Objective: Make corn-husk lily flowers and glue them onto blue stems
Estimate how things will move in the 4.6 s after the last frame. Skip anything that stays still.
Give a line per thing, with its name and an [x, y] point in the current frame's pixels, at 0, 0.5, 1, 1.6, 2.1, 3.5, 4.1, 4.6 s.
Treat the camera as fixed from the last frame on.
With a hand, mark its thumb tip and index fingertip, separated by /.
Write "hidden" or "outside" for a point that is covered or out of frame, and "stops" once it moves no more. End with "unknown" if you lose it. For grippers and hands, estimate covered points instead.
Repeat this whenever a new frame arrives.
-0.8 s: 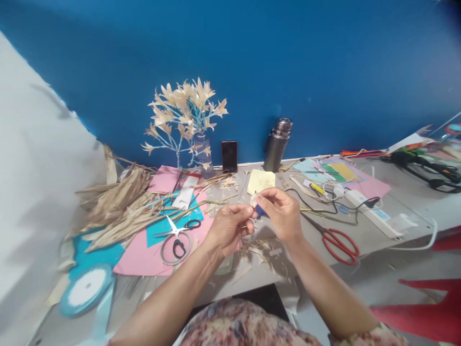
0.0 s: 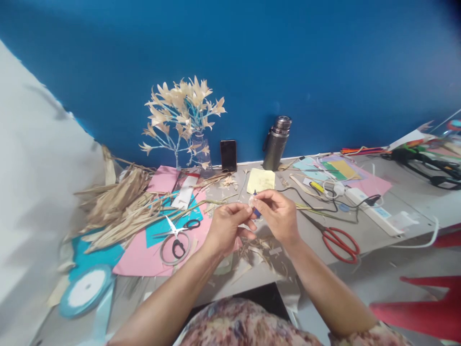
small corn-husk petal piece: [252, 203] [253, 202] [257, 211] [260, 211] [259, 215] [242, 219] [235, 223] [233, 228]
left hand: [258, 208]/[254, 215] [256, 208]/[253, 217] [254, 213]/[255, 223] [258, 214]/[260, 222] [263, 216]/[261, 228] [247, 223]/[249, 229] [238, 226]/[243, 231] [235, 231]/[242, 233]
right hand: [254, 201]/[254, 201] [253, 208]/[254, 211] [252, 214]/[256, 213] [262, 213]/[262, 212] [263, 212]/[264, 212] [257, 224]/[251, 223] [257, 233]/[254, 225] [248, 232]/[244, 230]

